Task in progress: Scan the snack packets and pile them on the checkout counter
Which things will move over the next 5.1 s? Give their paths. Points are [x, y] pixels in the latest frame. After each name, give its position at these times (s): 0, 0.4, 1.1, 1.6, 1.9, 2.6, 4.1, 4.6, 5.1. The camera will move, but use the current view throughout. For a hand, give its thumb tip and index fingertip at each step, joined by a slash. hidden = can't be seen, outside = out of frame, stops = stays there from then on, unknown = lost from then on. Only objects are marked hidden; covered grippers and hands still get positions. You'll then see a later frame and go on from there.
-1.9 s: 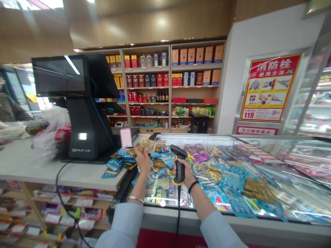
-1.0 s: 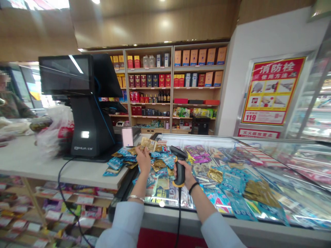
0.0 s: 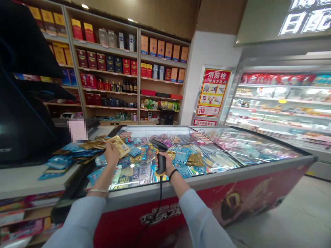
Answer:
black and yellow barcode scanner: [160, 156] [197, 151] [213, 156] [212, 156] [216, 156] [189, 146] [138, 150] stops
gold snack packet: [118, 145] [162, 144] [182, 152] [183, 153] [184, 153] [179, 151] stops
left hand: [114, 145]/[114, 141] [157, 138]/[160, 140] [183, 151]/[180, 149] [184, 150]/[180, 148] [183, 149]/[181, 147] [152, 135]/[153, 133] [115, 148]/[112, 145] [114, 148]/[110, 143] [105, 142]/[106, 138]
right hand: [159, 152]/[157, 157] [198, 147]/[195, 149] [213, 153]/[211, 153] [213, 154]/[210, 153] [217, 154]/[214, 154] [191, 143]/[187, 143] [136, 146]/[135, 152] stops

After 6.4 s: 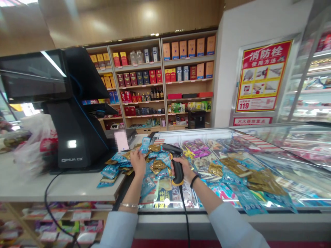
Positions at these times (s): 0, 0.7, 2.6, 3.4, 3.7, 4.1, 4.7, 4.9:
black and yellow barcode scanner: [176, 163] [180, 165] [320, 183] [190, 153] [181, 161] stops
blue snack packet: [145, 145] [148, 147] [256, 168] [249, 167] stops
left hand: [140, 153]/[141, 149] [142, 153]/[143, 150] [252, 173]/[245, 169] [146, 158]/[148, 157] [148, 156]/[149, 155] [147, 155]/[148, 155] [147, 161]/[149, 158] [148, 160]/[149, 159]
right hand: [173, 159]/[173, 167] [178, 159]/[178, 167] [312, 178]/[299, 177] [188, 152]/[187, 153] [178, 156]/[176, 159] [178, 158]/[176, 160] stops

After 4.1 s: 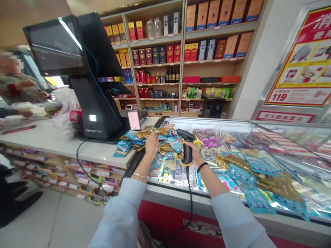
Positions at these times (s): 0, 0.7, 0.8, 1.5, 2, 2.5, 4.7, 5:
black and yellow barcode scanner: [187, 146] [187, 146] [186, 147] [184, 150] [185, 148] [186, 148] [201, 147] [265, 152]
blue snack packet: hidden hidden hidden [161, 137] [161, 129] [159, 126] hidden [222, 137]
right hand: [185, 142]/[183, 144] [184, 142]/[184, 145] [184, 143]/[183, 146] [182, 143]/[181, 148] [183, 142]/[182, 146] [183, 142]/[183, 147] [199, 141]/[197, 144] [261, 145]/[254, 149]

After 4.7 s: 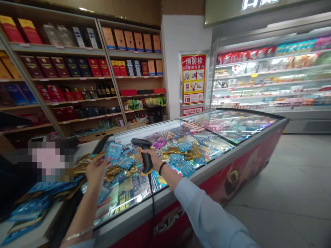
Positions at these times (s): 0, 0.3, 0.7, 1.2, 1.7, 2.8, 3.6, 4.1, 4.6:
black and yellow barcode scanner: [145, 155] [179, 140] [206, 143] [204, 145] [207, 145] [193, 139] [131, 163] [127, 169] [126, 168]
blue snack packet: hidden [158, 140] [181, 142] [183, 145] [179, 146] stops
right hand: [142, 150]/[141, 154] [176, 137]/[175, 140] [205, 139]/[201, 140] [203, 142]/[200, 142] [207, 141]/[204, 142] [192, 137]/[189, 136] [126, 161]/[127, 165] [122, 167]/[124, 171] [122, 165]/[123, 169]

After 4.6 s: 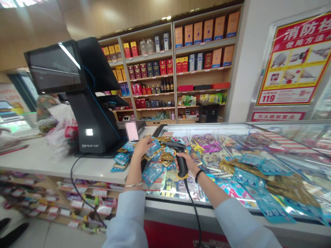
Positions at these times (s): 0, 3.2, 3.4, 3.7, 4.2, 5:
black and yellow barcode scanner: [180, 158] outside outside outside outside hidden
blue snack packet: [154, 147] [258, 163] [260, 164] [259, 164] [257, 163] [254, 162]
left hand: [154, 144]/[152, 142] [259, 167]/[253, 159] stops
right hand: [177, 154]/[177, 158] outside/[323, 170] outside/[322, 169] outside outside unknown

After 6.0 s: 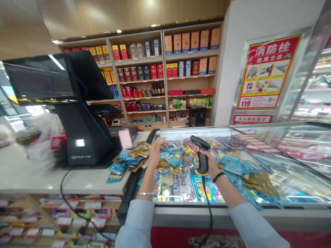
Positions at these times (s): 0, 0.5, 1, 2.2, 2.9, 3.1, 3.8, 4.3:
black and yellow barcode scanner: [202, 154] [182, 158] hidden [181, 160] [185, 160] [197, 157] [289, 170] [285, 177]
gold snack packet: hidden hidden [160, 161] [149, 146] [160, 147] [162, 148] [226, 154] [224, 160]
left hand: [159, 141]/[162, 142] [155, 148]/[156, 149] [163, 162]/[157, 162] [146, 147]/[142, 145] unknown
right hand: [199, 150]/[199, 156] [180, 154]/[180, 158] unknown

